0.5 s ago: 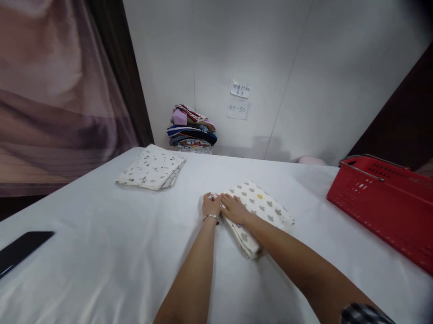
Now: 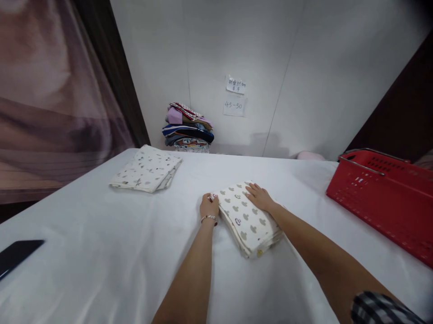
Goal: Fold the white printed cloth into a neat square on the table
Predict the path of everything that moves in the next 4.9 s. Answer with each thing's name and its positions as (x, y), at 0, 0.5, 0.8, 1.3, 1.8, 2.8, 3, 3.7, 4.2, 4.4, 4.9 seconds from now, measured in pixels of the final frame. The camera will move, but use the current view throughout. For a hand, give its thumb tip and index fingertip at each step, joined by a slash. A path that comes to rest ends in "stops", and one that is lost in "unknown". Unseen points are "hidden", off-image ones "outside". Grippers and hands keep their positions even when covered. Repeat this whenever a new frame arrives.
white folded cloth with gray mouse print: (250, 214) (251, 214) (254, 214) (258, 215) (265, 227) (266, 228) (266, 227) stops
left hand: (216, 197)/(212, 195) (216, 197)/(211, 194) (219, 198)/(214, 193) (238, 214)/(237, 208) (244, 258)/(246, 248) (240, 236)/(239, 242) (240, 234)/(237, 241) (236, 218)/(226, 218) (237, 217)/(226, 214) (237, 216)/(223, 212) (239, 217)/(222, 212)
right hand: (248, 195)/(246, 188) (263, 200)/(267, 198) (266, 198)/(270, 199) (283, 212)/(283, 219) (297, 226)/(296, 221) (262, 249)/(254, 236) (262, 250)/(254, 237) (275, 231)/(269, 221) (281, 217)/(282, 219) (283, 216)/(280, 219) (287, 219)/(281, 225)

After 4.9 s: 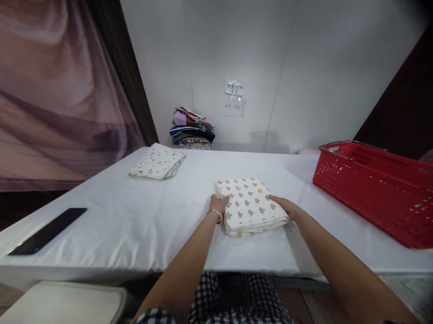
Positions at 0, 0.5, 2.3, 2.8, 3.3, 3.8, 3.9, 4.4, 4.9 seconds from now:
white folded cloth with gray mouse print: (248, 203) (246, 203) (226, 193) stops
right hand: (268, 198)/(263, 204) (267, 200)/(263, 203) (245, 195)/(250, 188) (241, 212)/(239, 212) (240, 215)/(238, 213) (241, 209)/(240, 212) (241, 208)/(240, 212) (241, 210)/(238, 211) (233, 216)/(231, 211)

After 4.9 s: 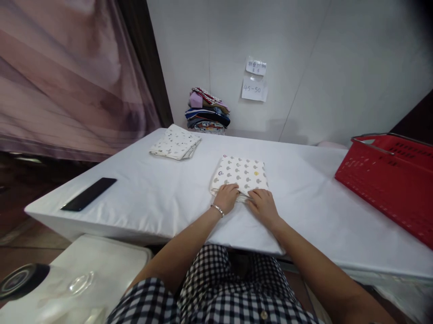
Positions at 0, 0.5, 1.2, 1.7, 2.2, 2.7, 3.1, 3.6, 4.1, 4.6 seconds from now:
left hand: (238, 194)/(241, 195) (230, 193)/(231, 192) (217, 190)/(219, 191) (223, 194)/(226, 188) (228, 192)/(230, 190) (227, 192)/(229, 194) (227, 192)/(229, 192) (234, 189)/(234, 187) (234, 190)/(233, 181) (234, 190)/(234, 183)
right hand: (249, 200)/(247, 195) (249, 196)/(247, 195) (247, 199)/(246, 196) (249, 204)/(245, 197) (243, 195)/(241, 195) (243, 198)/(241, 200) (242, 198)/(240, 198) (242, 200)/(238, 200) (254, 195)/(249, 187) (258, 194)/(254, 189)

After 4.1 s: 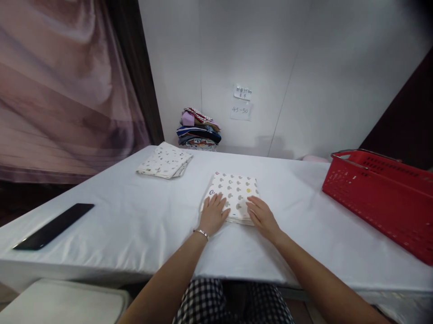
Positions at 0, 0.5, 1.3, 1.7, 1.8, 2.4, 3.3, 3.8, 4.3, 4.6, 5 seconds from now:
left hand: (228, 209)/(227, 200) (228, 210)/(228, 202) (229, 213)/(231, 212) (232, 217)/(234, 215) (233, 216)/(234, 214) (231, 215)/(234, 218) (230, 217)/(234, 218) (230, 214)/(231, 218) (230, 214)/(233, 215) (231, 218)/(231, 209) (226, 213)/(229, 212)
right hand: (248, 215)/(243, 206) (252, 213)/(248, 208) (244, 216)/(241, 215) (244, 214)/(241, 214) (245, 213)/(241, 213) (244, 216)/(239, 213) (240, 213)/(239, 214) stops

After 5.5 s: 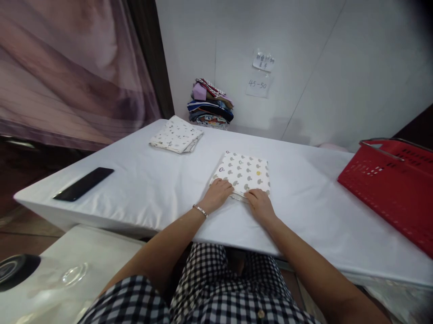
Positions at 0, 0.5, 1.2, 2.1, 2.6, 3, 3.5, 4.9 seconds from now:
white folded cloth with gray mouse print: (242, 175) (241, 175) (241, 174) (240, 178) (241, 178) (240, 177) (260, 184) (259, 180)
left hand: (230, 191)/(233, 192) (239, 186)/(240, 179) (233, 173)/(233, 166) (239, 160)/(233, 154) (236, 160)/(229, 154) (222, 164)/(217, 164) (248, 190)/(243, 192) (223, 168)/(227, 166)
right hand: (249, 198)/(243, 195) (249, 201)/(242, 197) (236, 187)/(237, 177) (248, 169)/(253, 164) (248, 169)/(252, 163) (261, 174)/(268, 171) (278, 172)/(282, 161) (244, 193)/(243, 181)

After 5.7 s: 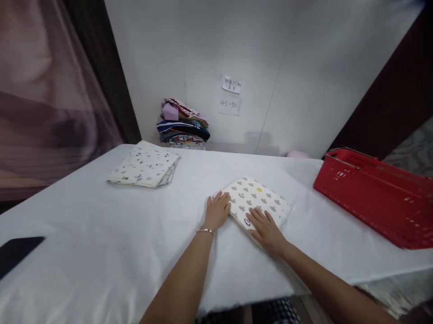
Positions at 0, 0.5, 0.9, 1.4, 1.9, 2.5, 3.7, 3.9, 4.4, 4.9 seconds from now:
left hand: (228, 204)/(231, 197) (229, 203)/(231, 196) (238, 207)/(241, 199) (243, 211)/(245, 204) stops
right hand: (248, 229)/(244, 213) (257, 233)/(252, 216) (270, 221)/(269, 208) (293, 205)/(292, 207) (288, 204)/(292, 208) (285, 209)/(289, 216) (258, 198)/(260, 189) (257, 197)/(260, 189) (241, 186)/(243, 179) (242, 202)/(243, 193)

